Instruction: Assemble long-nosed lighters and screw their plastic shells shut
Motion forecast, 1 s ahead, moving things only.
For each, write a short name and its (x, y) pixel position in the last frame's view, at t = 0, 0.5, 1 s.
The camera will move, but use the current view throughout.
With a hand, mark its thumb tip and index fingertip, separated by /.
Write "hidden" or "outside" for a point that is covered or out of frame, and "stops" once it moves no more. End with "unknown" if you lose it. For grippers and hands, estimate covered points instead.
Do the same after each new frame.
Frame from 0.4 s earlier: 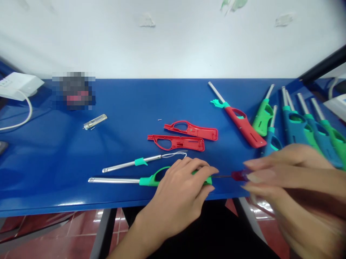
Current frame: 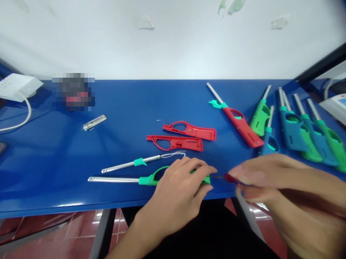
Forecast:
screwdriver with translucent purple and red handle: (238, 178) (245, 174) (235, 182)
right hand: (240, 175)/(239, 180) (230, 175)/(257, 175) (242, 197)/(247, 188)

